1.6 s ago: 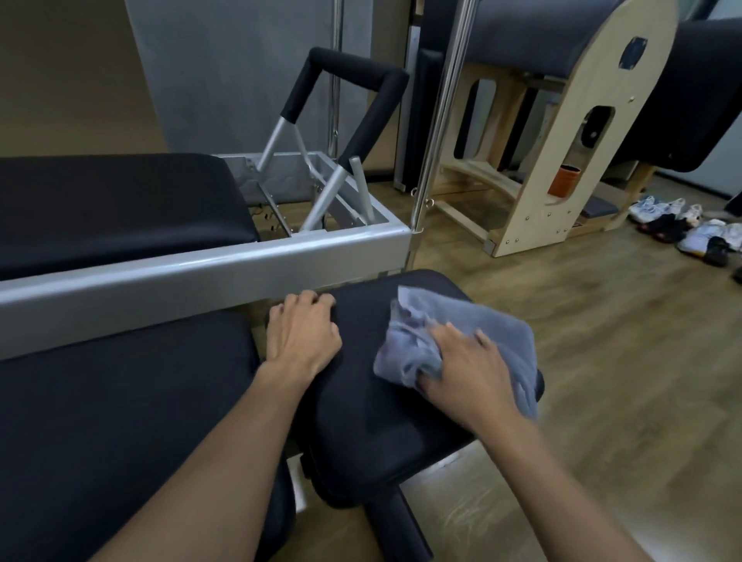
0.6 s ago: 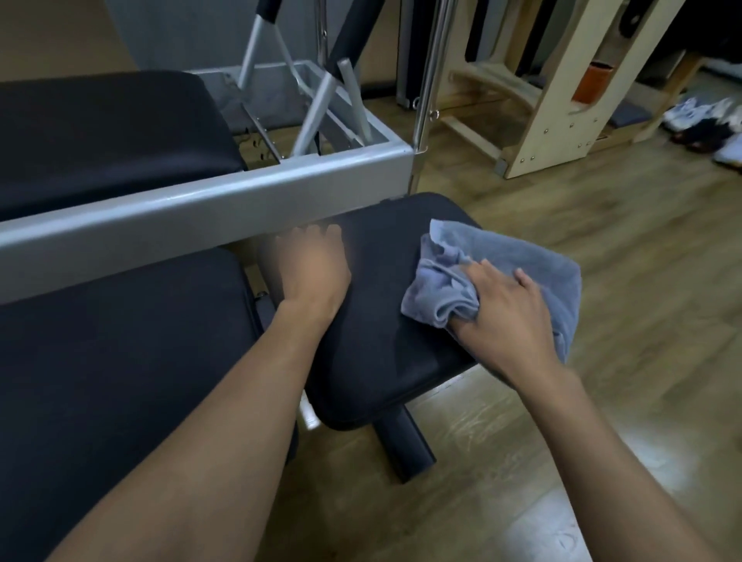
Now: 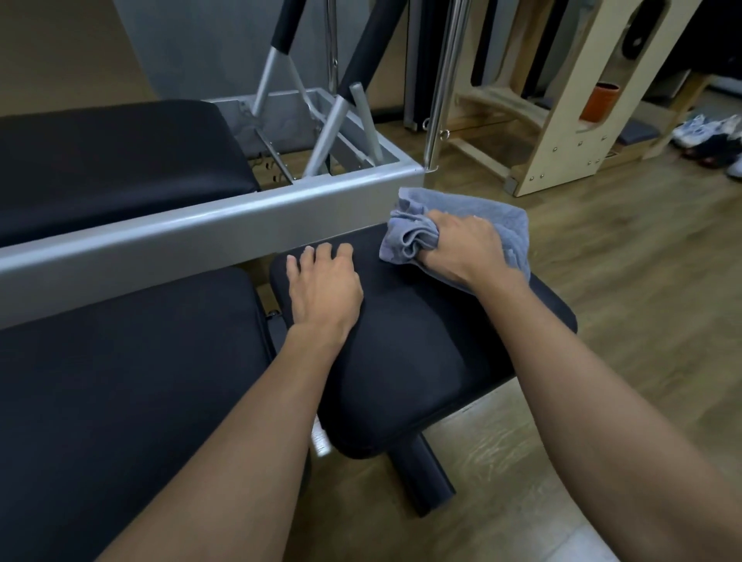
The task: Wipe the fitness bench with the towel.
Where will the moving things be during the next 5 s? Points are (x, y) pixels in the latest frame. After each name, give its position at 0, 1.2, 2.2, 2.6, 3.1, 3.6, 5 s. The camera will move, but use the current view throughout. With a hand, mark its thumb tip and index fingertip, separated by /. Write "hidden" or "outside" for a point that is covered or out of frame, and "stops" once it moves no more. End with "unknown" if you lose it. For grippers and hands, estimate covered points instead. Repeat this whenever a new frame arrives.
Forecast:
gray-blue towel: (458, 235) (501, 258) (409, 384) (433, 342) (431, 308) (391, 373) (411, 216)
left hand: (345, 270)/(343, 249) (346, 267)/(345, 248) (340, 272)/(344, 250) (338, 268)/(340, 256) (334, 286)/(335, 272) (293, 288)/(322, 283) (305, 243)/(300, 234)
right hand: (417, 241)/(427, 233) (479, 240)/(489, 228) (335, 418)/(374, 360) (367, 332)/(391, 300) (372, 307)/(384, 299) (336, 430)/(341, 375) (367, 214)/(380, 217)

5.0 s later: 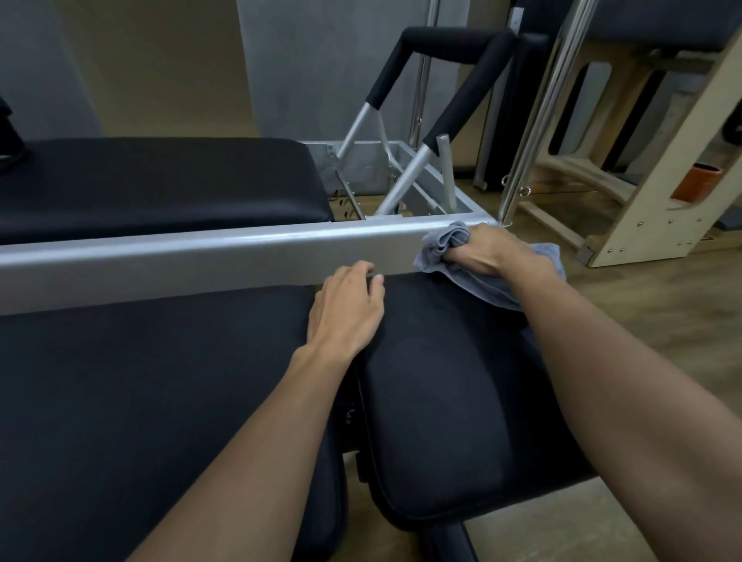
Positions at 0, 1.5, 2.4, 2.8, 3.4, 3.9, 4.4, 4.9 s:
gray-blue towel: (487, 264) (170, 391) (147, 372) (137, 364) outside (262, 349) (192, 356) outside
left hand: (376, 273)/(370, 264) (63, 275)/(89, 274) outside outside outside outside outside outside
right hand: (441, 255)/(451, 261) (41, 379)/(133, 312) unknown

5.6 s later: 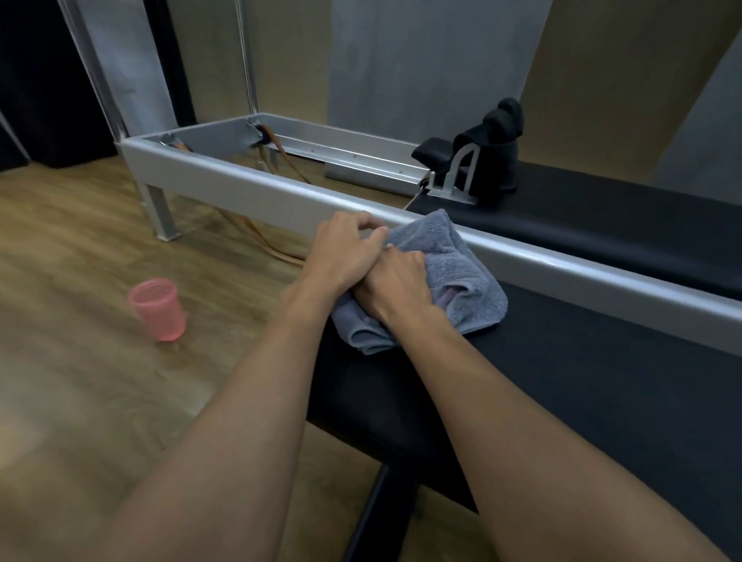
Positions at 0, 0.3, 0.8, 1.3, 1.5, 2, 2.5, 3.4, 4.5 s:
gray-blue towel: (420, 282) (387, 318) (382, 386) (557, 484) outside outside outside hidden outside
left hand: (382, 227)/(386, 226) (376, 241)/(373, 239) (386, 310)/(385, 269) (569, 382)/(561, 318) (737, 450)/(720, 368) outside outside unknown
right hand: (354, 265)/(357, 254) (310, 300)/(319, 303) (313, 378)/(319, 377) (506, 496)/(483, 461) outside/(619, 522) outside outside unknown

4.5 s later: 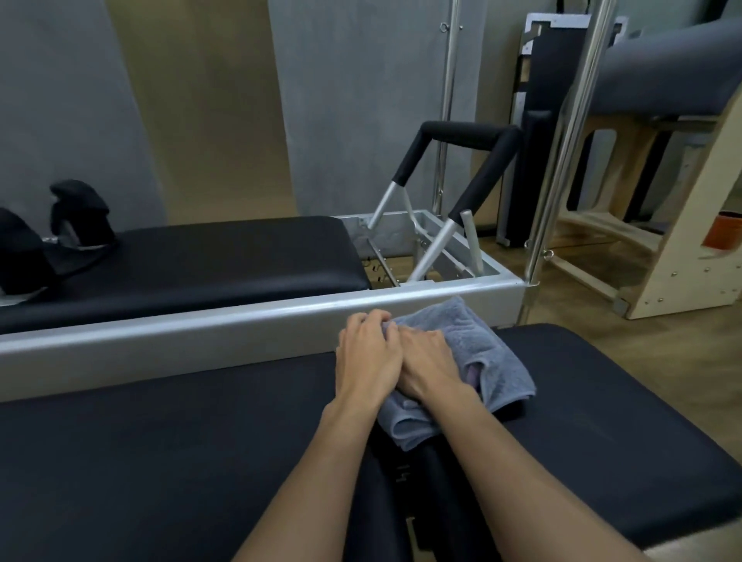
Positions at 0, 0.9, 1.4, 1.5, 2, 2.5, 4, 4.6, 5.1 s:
gray-blue towel: (450, 369) (421, 379) (415, 385) (414, 388) (415, 385) (437, 278) (424, 402) outside outside
left hand: (389, 323)/(391, 317) (364, 359)/(354, 351) (381, 395)/(359, 353) (390, 414)/(368, 368) (385, 336)/(367, 343) (467, 338)/(476, 315) (366, 353)/(360, 365) outside outside
right hand: (382, 343)/(380, 332) (404, 331)/(413, 327) (439, 384)/(428, 386) (436, 385)/(432, 397) (426, 331)/(441, 303) (519, 318)/(479, 300) (359, 368)/(404, 334) outside/(28, 394) outside

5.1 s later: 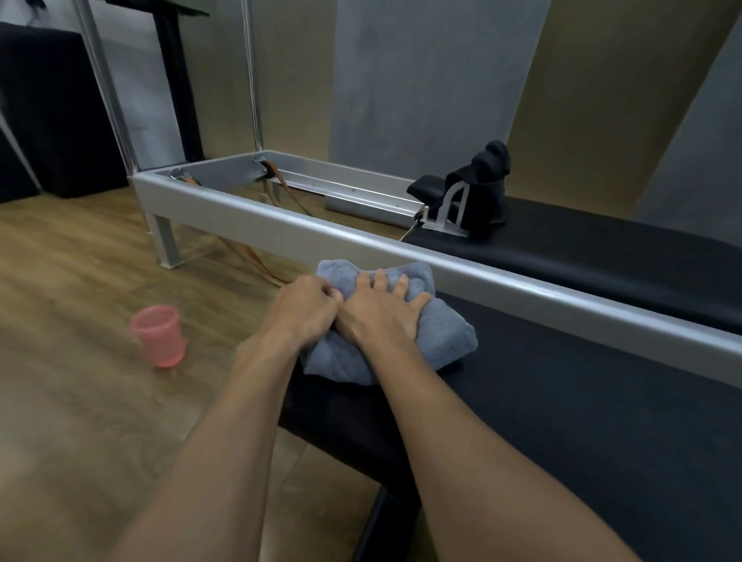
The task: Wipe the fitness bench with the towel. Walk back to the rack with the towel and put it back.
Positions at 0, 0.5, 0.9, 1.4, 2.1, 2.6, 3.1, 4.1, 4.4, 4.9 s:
gray-blue towel: (383, 322) (360, 384) (633, 527) outside hidden hidden hidden hidden hidden hidden
left hand: (331, 294)/(339, 298) (327, 324)/(311, 318) (640, 468)/(544, 409) unknown
right hand: (336, 286)/(369, 267) (297, 376)/(321, 310) (554, 498)/(567, 400) outside unknown

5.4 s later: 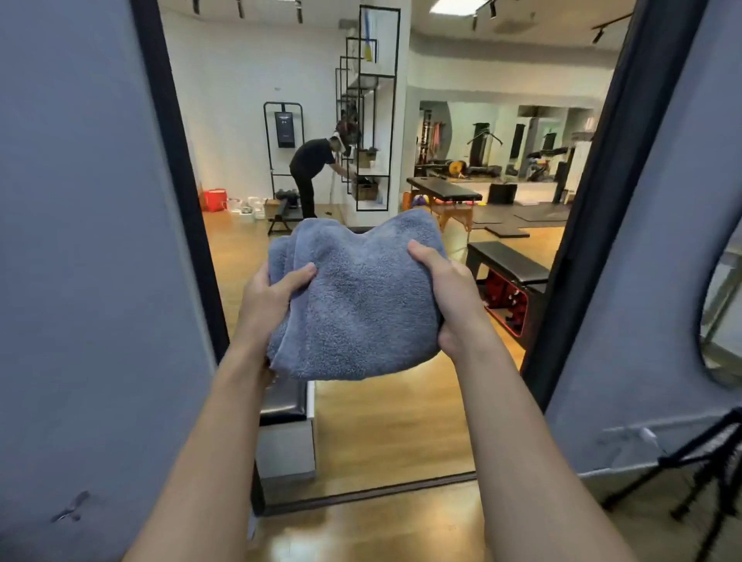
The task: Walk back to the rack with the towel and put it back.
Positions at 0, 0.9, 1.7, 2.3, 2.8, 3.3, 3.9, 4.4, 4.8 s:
gray-blue towel: (359, 299) (363, 188) (330, 160) (313, 154) (300, 150) (309, 150) (318, 153) (333, 165) (350, 186)
left hand: (318, 265)/(309, 254) (351, 176)/(349, 173) (322, 154)/(319, 152) (306, 149)/(305, 147) (295, 145)/(294, 145) (305, 145)/(306, 145) (318, 149)/(320, 148) (333, 162)/(335, 162) (350, 183)/(352, 182)
right hand: (405, 243)/(399, 254) (377, 170)/(375, 175) (338, 149)/(337, 151) (319, 146)/(318, 148) (306, 144)/(306, 146) (313, 144)/(314, 146) (321, 148)/(323, 149) (336, 162)/(337, 163) (353, 183)/(354, 184)

